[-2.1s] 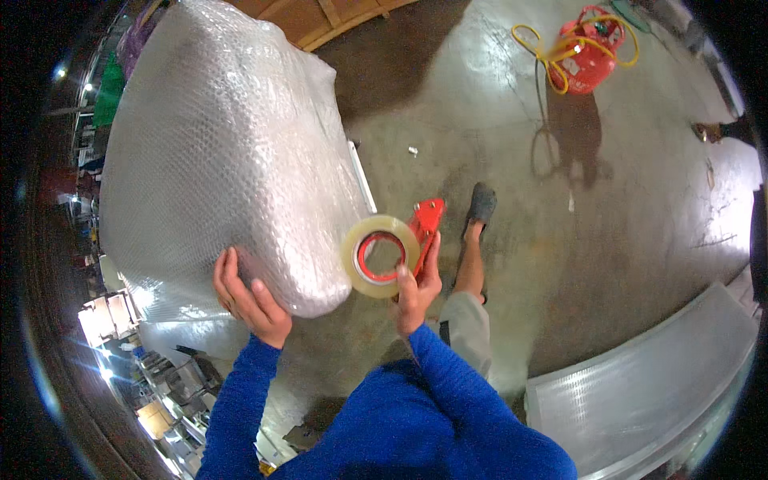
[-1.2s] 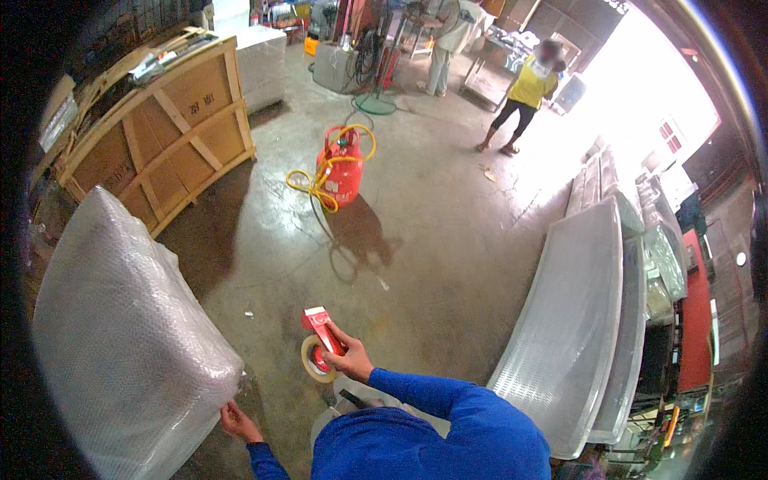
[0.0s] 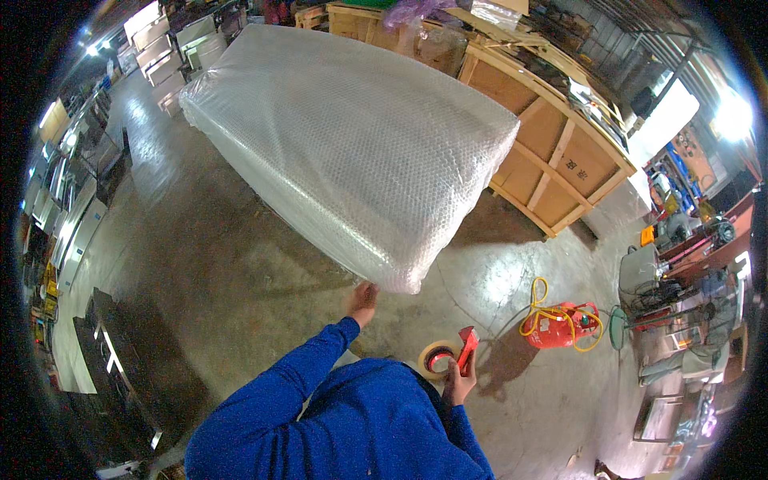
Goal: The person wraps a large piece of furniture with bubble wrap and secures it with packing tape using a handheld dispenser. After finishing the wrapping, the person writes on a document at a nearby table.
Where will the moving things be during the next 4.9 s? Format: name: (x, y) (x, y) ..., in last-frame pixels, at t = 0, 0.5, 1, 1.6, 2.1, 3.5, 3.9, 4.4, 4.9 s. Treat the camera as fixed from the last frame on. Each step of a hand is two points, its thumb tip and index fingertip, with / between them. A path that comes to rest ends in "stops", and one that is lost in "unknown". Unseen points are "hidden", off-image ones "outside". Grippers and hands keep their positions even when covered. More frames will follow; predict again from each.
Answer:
red tape dispenser with clear tape roll: (452, 354) (454, 352) (396, 330) (223, 245) (169, 168) (213, 71) (235, 54) (231, 53) (240, 53)
left hand: (374, 290)/(373, 291) (373, 275)/(383, 277) (322, 278)/(338, 276) (194, 259)/(205, 256) (154, 189)/(167, 188) (219, 71)/(220, 73) (247, 51)/(248, 53) (236, 47)/(240, 47) (243, 53)/(238, 56)
right hand: (451, 361)/(470, 349) (454, 355)/(473, 342) (392, 340)/(403, 317) (228, 261)/(228, 231) (171, 180)/(171, 162) (204, 71)/(212, 59) (226, 57)/(235, 49) (232, 52)/(226, 55) (241, 50)/(236, 56)

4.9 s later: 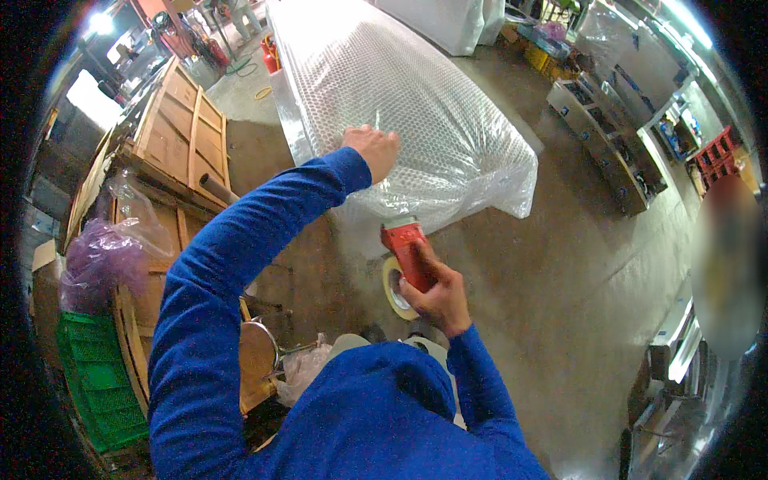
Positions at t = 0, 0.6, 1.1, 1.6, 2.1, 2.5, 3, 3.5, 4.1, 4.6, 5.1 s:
red tape dispenser with clear tape roll: (406, 262) (381, 274) (371, 274) (401, 301) (396, 306) (404, 292) (376, 258) (393, 293) (407, 319) (406, 310) (398, 310)
left hand: (390, 153)/(402, 133) (361, 250)/(388, 239) (347, 240)/(377, 244) (362, 285)/(364, 275) (388, 271)/(389, 277) (394, 200)/(386, 202) (349, 184)/(348, 178) (374, 244)/(382, 214) (390, 255)/(389, 221) (350, 185)/(359, 160) (379, 273)/(387, 285)
right hand: (402, 286)/(419, 247) (376, 300)/(389, 262) (374, 291)/(380, 287) (395, 325)/(407, 288) (397, 335)/(404, 300) (396, 316)/(412, 281) (372, 289)/(382, 249) (383, 298)/(391, 265) (398, 337)/(411, 317) (398, 330)/(413, 310) (401, 336)/(405, 304)

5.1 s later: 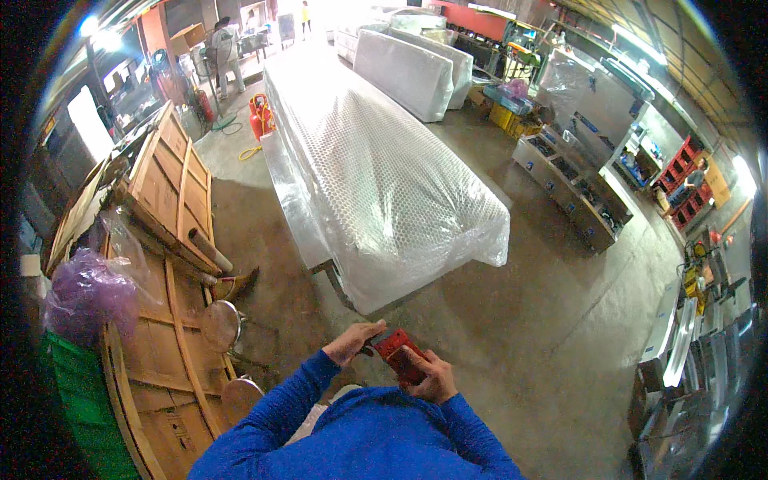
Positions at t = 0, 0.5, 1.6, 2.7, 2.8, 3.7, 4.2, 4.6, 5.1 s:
red tape dispenser with clear tape roll: (398, 354) (422, 342) (411, 312) (493, 309) (498, 304) (474, 270) (462, 280) (475, 319) (480, 326)
left hand: (379, 322)/(385, 335) (413, 311)/(412, 318) (395, 300)/(412, 284) (486, 267)/(480, 269) (490, 242)/(484, 243) (469, 230)/(472, 225) (443, 275)/(458, 260) (458, 286)/(464, 276) (463, 239)/(456, 239)
right hand: (403, 378)/(405, 347) (421, 365)/(431, 336) (407, 329)/(408, 312) (483, 332)/(500, 303) (488, 327)/(504, 297) (471, 293)/(479, 266) (465, 302)/(463, 280) (470, 329)/(472, 323) (478, 334)/(480, 328)

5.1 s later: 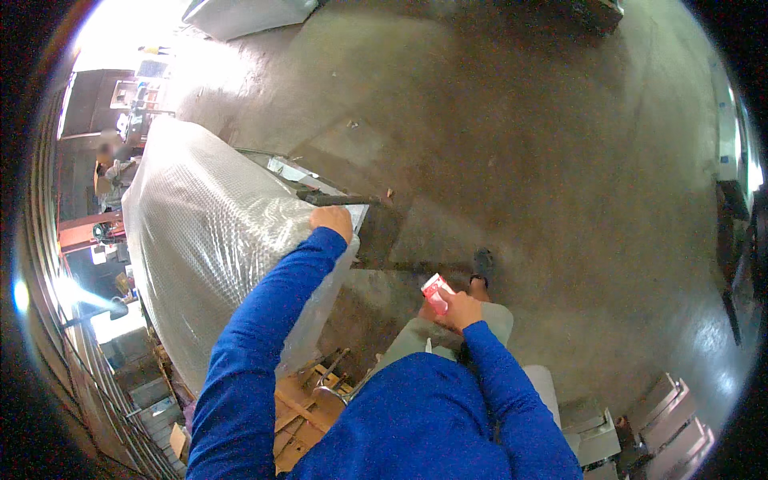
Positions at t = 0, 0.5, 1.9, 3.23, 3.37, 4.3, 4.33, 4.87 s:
red tape dispenser with clear tape roll: (438, 295) (437, 281) (352, 301) (284, 408) (284, 407) (332, 371) (333, 370) (326, 306)
left hand: (341, 219)/(336, 223) (378, 254)/(370, 249) (303, 206)/(304, 201) (252, 381)/(265, 373) (249, 379)/(264, 371) (333, 340)/(330, 342) (335, 336)/(332, 338) (343, 203)/(344, 191)
right hand: (434, 314)/(442, 294) (432, 310)/(448, 270) (358, 305)/(358, 278) (285, 413)/(282, 391) (276, 411)/(276, 393) (327, 391)/(350, 376) (330, 389)/(354, 373) (336, 314)/(339, 285)

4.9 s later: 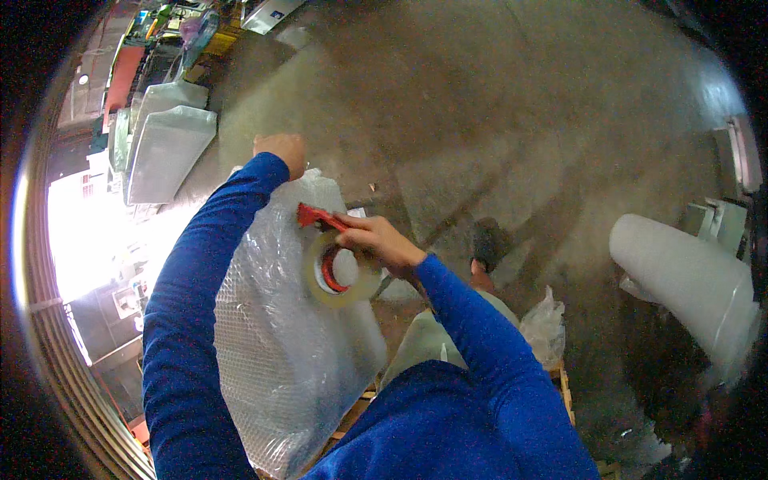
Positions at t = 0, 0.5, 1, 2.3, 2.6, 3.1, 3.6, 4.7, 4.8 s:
red tape dispenser with clear tape roll: (334, 250) (342, 266) (386, 430) (363, 274) (355, 261) (396, 388) (408, 419) (358, 256) (341, 183)
left hand: (294, 158)/(292, 153) (311, 199)/(310, 185) (331, 420)/(346, 397) (327, 167)/(323, 164) (316, 170)/(312, 161) (343, 341)/(347, 320) (335, 396)/(354, 382) (231, 429)/(244, 431) (233, 428)/(245, 433)
right hand: (342, 243)/(336, 225) (348, 250)/(338, 246) (385, 438)/(367, 404) (373, 279)/(372, 250) (360, 251)/(353, 242) (397, 385)/(385, 363) (388, 427)/(390, 404) (364, 278)/(392, 239) (349, 209)/(381, 175)

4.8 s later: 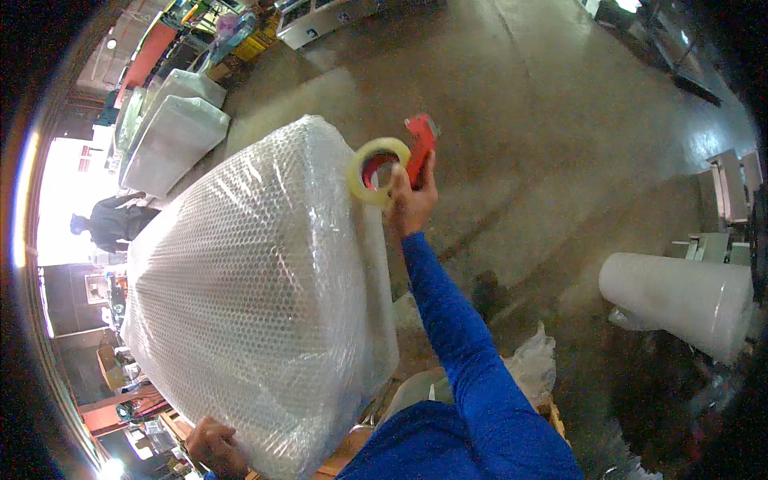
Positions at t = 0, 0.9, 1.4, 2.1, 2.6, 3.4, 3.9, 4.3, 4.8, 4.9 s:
red tape dispenser with clear tape roll: (394, 162) (408, 254) (412, 274) (399, 392) (413, 401) (406, 133) (401, 119) (400, 96) (330, 74) (343, 74)
left hand: (210, 424)/(224, 434) (233, 443)/(226, 437) (212, 414)/(221, 425) (232, 396)/(240, 392) (236, 400)/(243, 400) (263, 430)/(261, 431) (291, 255)/(257, 229) (320, 161)/(288, 159) (305, 105)/(319, 112) (322, 115)/(333, 112)
right hand: (399, 186)/(430, 163) (413, 257)/(438, 230) (418, 286)/(445, 259) (391, 410)/(416, 390) (406, 413)/(425, 394) (420, 130)/(420, 122) (400, 115)/(404, 96) (400, 90)/(402, 75) (359, 46)/(310, 72) (364, 43)/(318, 72)

